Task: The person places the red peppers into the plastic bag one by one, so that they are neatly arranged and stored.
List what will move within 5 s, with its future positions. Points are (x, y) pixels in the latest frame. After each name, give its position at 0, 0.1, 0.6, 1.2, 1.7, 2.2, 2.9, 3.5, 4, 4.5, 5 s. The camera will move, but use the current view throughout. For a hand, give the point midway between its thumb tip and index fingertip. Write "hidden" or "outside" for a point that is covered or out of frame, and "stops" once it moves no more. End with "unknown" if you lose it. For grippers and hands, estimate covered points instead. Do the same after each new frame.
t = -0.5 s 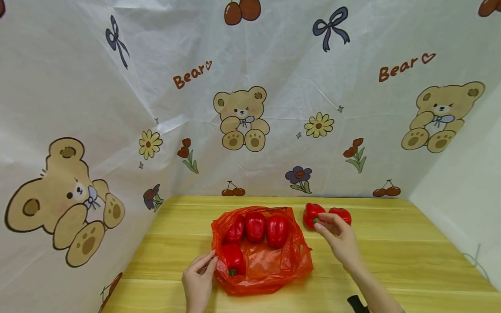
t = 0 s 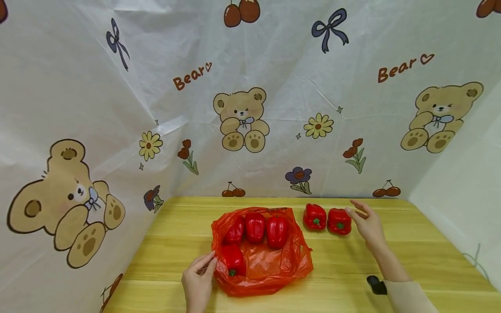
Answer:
red bell pepper: (339, 222) (339, 222) (339, 222) (339, 221) (340, 222) (338, 218) (311, 221) (277, 237) (262, 251) (257, 257) (256, 259)
right hand: (354, 205) (354, 205) (352, 212) (349, 215) (350, 215) (349, 213) (324, 217) (288, 233) (270, 245) (264, 251) (262, 254)

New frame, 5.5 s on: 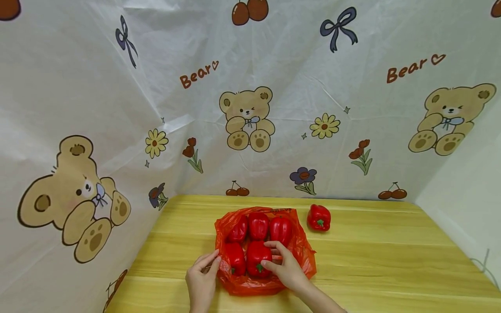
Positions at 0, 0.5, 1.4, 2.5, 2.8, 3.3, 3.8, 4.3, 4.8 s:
red bell pepper: (319, 218) (319, 218) (319, 218) (319, 218) (318, 218) (320, 218) (325, 216) (308, 224) (289, 239)
right hand: (265, 255) (275, 250) (333, 207) (328, 213) (328, 214) (331, 213) (337, 212) (321, 221) (301, 237)

